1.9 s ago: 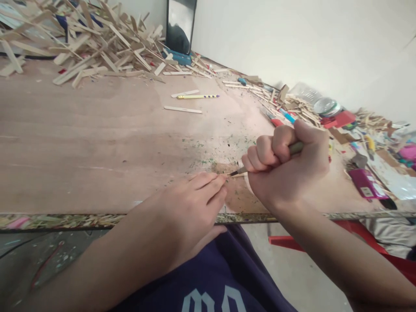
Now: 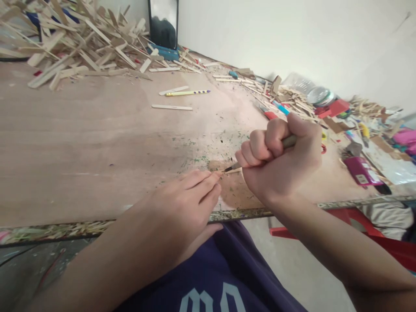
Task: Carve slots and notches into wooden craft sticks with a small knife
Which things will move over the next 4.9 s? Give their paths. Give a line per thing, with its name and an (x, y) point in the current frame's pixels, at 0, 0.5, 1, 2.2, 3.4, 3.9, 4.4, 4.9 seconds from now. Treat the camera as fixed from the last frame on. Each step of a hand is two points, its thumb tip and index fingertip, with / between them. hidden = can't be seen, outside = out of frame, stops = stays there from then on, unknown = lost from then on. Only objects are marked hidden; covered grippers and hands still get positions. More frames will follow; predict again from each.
small carving knife: (261, 153) (262, 152) (263, 151) hidden hidden hidden (247, 143) (247, 143)
notched wooden craft stick: (226, 172) (227, 176) (225, 174) (219, 142) hidden hidden hidden (275, 66)
flat wooden craft stick: (172, 107) (172, 107) (172, 107) (185, 107) hidden hidden hidden (246, 88)
left hand: (223, 220)/(223, 186) (223, 220)/(224, 187) (229, 224)/(223, 190) (169, 113)/(164, 122) unknown
right hand: (285, 107)/(288, 154) (287, 89)/(289, 148) (283, 96)/(291, 144) (230, 149)/(230, 158) unknown

